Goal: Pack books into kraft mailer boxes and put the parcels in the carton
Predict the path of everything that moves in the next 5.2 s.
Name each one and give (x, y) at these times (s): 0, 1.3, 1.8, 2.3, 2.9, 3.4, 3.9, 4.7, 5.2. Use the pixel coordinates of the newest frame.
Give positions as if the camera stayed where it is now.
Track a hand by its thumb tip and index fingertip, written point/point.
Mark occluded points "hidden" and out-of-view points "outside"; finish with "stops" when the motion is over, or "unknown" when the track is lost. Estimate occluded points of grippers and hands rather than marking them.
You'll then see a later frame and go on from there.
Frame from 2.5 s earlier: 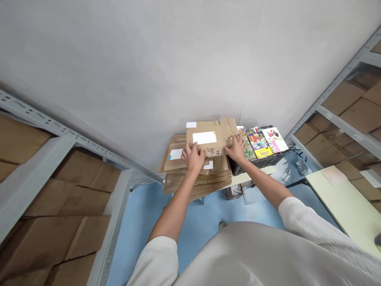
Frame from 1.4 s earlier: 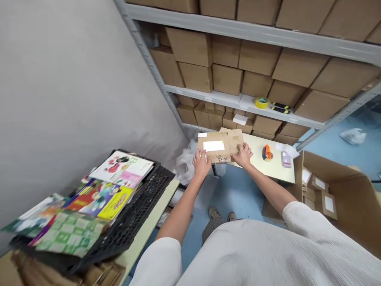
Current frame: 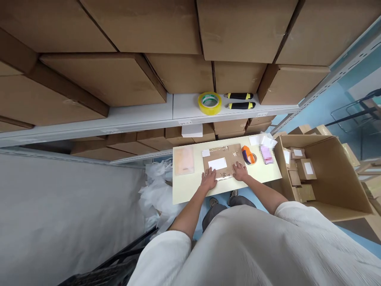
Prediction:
small kraft box with white labels: (223, 162) (218, 163) (216, 160) (214, 152) (219, 154) stops
left hand: (215, 181)/(216, 169) (202, 161)/(200, 155) (197, 160)/(194, 153) (198, 156)/(188, 147) (200, 156)/(199, 152) (202, 157)/(200, 151) (203, 161)/(201, 151) (205, 160)/(206, 157) (207, 159)/(197, 148)
right hand: (234, 175)/(233, 165) (229, 153)/(232, 144) (229, 150)/(235, 138) (232, 146)/(238, 130) (234, 144)/(235, 133) (233, 153)/(231, 136) (231, 148)/(231, 143) (231, 149)/(231, 136) (231, 144)/(230, 141)

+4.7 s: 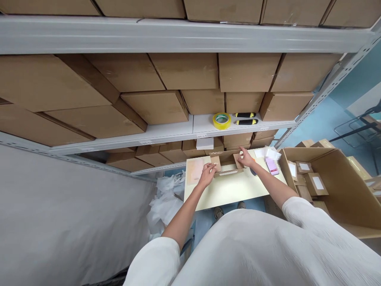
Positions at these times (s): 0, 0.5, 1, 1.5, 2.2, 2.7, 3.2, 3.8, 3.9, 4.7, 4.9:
orange and blue tape dispenser: (253, 171) (253, 171) (253, 171) (253, 171) (253, 164) (253, 165) (245, 154) (233, 160) stops
left hand: (216, 168)/(216, 166) (218, 167)/(209, 158) (217, 167)/(215, 160) (217, 170)/(215, 163) (223, 173)/(225, 167) (223, 173)/(225, 168) (223, 173)/(225, 167) (219, 170)/(223, 165) (218, 165)/(221, 162) (218, 162)/(212, 156) unknown
right hand: (238, 159)/(238, 147) (238, 153)/(237, 151) (237, 162)/(236, 158) (239, 164)/(238, 160) (252, 166)/(251, 165) (252, 169)/(253, 169) (250, 160)/(249, 156) (238, 167)/(236, 160) stops

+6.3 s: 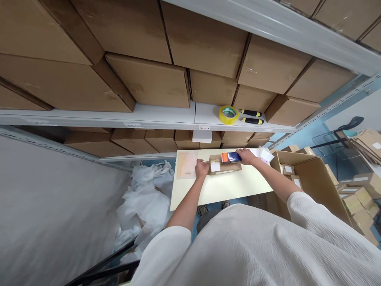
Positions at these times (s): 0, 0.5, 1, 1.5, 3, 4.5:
orange and blue tape dispenser: (231, 157) (231, 157) (232, 158) (233, 159) (254, 162) (255, 161)
left hand: (207, 164)/(204, 161) (209, 163)/(205, 158) (220, 173)/(217, 154) (218, 174)/(217, 155) (215, 175)/(216, 155) (231, 174)/(234, 156)
right hand: (242, 160)/(237, 155) (242, 161)/(237, 155) (241, 162)/(237, 156) (242, 163)/(240, 157) (261, 165)/(260, 160) (261, 164)/(259, 158)

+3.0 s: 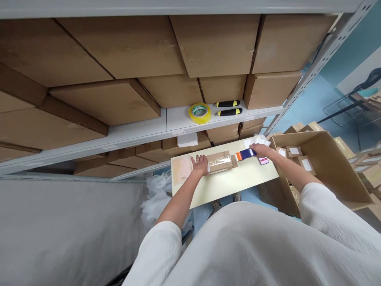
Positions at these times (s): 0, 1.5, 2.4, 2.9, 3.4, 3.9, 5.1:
orange and blue tape dispenser: (245, 154) (247, 152) (237, 156) (243, 154) (243, 160) stops
left hand: (208, 175)/(206, 155) (224, 171)/(225, 151) (224, 171)/(225, 152) (226, 171)/(225, 152) (222, 166)/(219, 155) (211, 163)/(201, 158) (203, 168)/(199, 162)
right hand: (254, 156)/(252, 151) (255, 154)/(252, 148) (242, 160)/(239, 154) (246, 154)/(249, 155) (246, 165)/(245, 161) (221, 159)/(225, 151) (226, 159)/(226, 156)

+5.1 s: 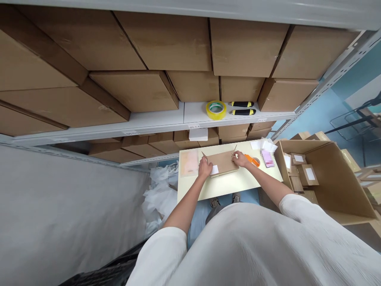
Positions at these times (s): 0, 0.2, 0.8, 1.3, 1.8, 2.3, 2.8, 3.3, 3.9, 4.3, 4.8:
left hand: (210, 163)/(206, 157) (213, 163)/(206, 153) (208, 166)/(199, 158) (212, 165)/(212, 159) (213, 166)/(210, 162) (212, 173)/(210, 166) (213, 173)/(209, 161) (213, 173)/(208, 159) (185, 167)/(181, 166) (190, 166)/(180, 167) (191, 167)/(184, 165)
right hand: (233, 158)/(233, 155) (231, 156)/(232, 149) (238, 158)/(241, 152) (234, 159)/(232, 153) (234, 157)/(233, 156) (232, 158)/(233, 161) (231, 154)/(231, 146) (230, 171)/(227, 149) stops

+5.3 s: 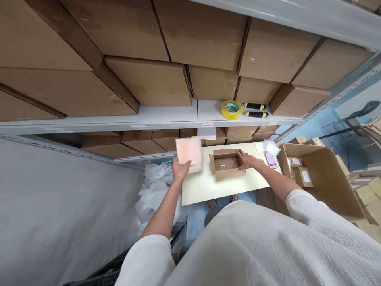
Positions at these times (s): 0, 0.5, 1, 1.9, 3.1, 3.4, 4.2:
pink wrapped book: (189, 153) (225, 150) (230, 163) (229, 163) hidden hidden hidden
left hand: (190, 161)/(183, 157) (218, 156)/(216, 151) (224, 164)/(226, 157) (209, 172)/(213, 164) (216, 162)/(210, 163) (215, 163)/(210, 160) (215, 167)/(220, 165)
right hand: (238, 171)/(235, 150) (238, 171)/(237, 148) (238, 171)/(240, 147) (246, 155)/(244, 152) (239, 159)/(239, 157) (239, 160)/(239, 157) (258, 166)/(257, 164)

